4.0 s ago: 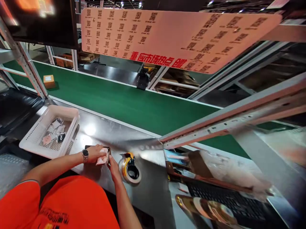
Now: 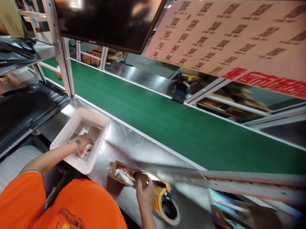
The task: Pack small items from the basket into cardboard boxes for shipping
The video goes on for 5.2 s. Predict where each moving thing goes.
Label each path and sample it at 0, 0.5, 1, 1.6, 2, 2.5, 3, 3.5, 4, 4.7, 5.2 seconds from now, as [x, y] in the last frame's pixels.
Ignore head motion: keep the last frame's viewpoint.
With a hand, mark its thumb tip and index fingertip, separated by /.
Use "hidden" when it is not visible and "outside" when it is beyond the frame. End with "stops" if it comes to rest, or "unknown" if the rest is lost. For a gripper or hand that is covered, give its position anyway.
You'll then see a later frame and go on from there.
small cardboard box: [124, 177] [124, 177] [123, 176] [123, 174] [124, 175] [125, 179] [129, 181] [128, 184] [128, 183] [125, 188] [130, 187]
yellow tape dispenser: [165, 202] [165, 202] [165, 202] [165, 202] [165, 202] [165, 202] [165, 202] [165, 202] [165, 202] [166, 208] [165, 196]
bunch of small plastic packets: [85, 145] hidden hidden [130, 187] [128, 176] [118, 177] [124, 181] [124, 182] hidden hidden hidden
right hand: [139, 178]/[144, 175] [138, 179]/[144, 174] [141, 179]/[142, 172] [144, 185]/[139, 174] [131, 196]/[129, 185] [127, 186]/[121, 176] [123, 184]/[118, 178] [134, 183]/[134, 178] [140, 179]/[134, 179] [147, 195]/[150, 189] [175, 202]/[170, 189]

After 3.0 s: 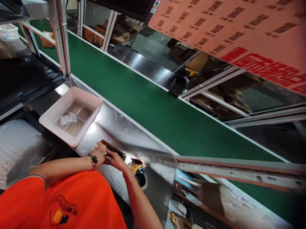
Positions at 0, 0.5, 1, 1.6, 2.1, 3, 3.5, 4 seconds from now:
small cardboard box: [112, 155] [110, 157] [110, 157] [107, 159] [111, 159] [110, 161] [107, 160] [107, 160]
yellow tape dispenser: [139, 174] [139, 174] [139, 174] [138, 176] [140, 167] [118, 160] [120, 161] [119, 165]
left hand: [101, 155]/[104, 150] [102, 158]/[104, 151] [105, 155]/[102, 143] [103, 146]/[104, 141] [108, 143]/[109, 144] [112, 139]/[111, 146] [101, 134]/[100, 139] [100, 144]/[100, 139]
right hand: [105, 157]/[103, 152] [115, 156]/[116, 153] [121, 153]/[116, 154] [125, 166]/[128, 162] [146, 170]/[145, 163] [128, 163]/[122, 157] [117, 165]/[118, 156] [119, 168]/[118, 160]

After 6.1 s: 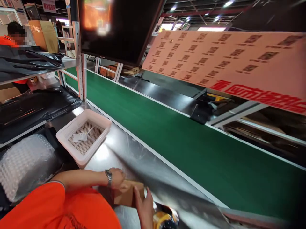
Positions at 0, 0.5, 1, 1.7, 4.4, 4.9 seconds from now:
small cardboard box: [129, 193] [124, 183] [123, 174] [129, 179] [129, 179] [129, 175]
white shipping label: [80, 137] [85, 134] [89, 131] [118, 172] [129, 180] [130, 176]
right hand: [136, 185]/[143, 185] [119, 182]/[128, 176] [118, 172]/[118, 174] [119, 192]/[115, 194] [124, 182]/[123, 187] unknown

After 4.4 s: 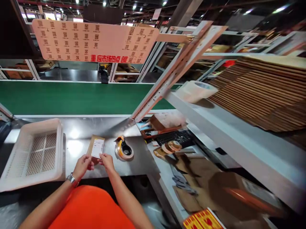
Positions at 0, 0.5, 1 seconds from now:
left hand: [93, 157]/[92, 160] [100, 146]/[100, 145] [101, 145]/[103, 140]

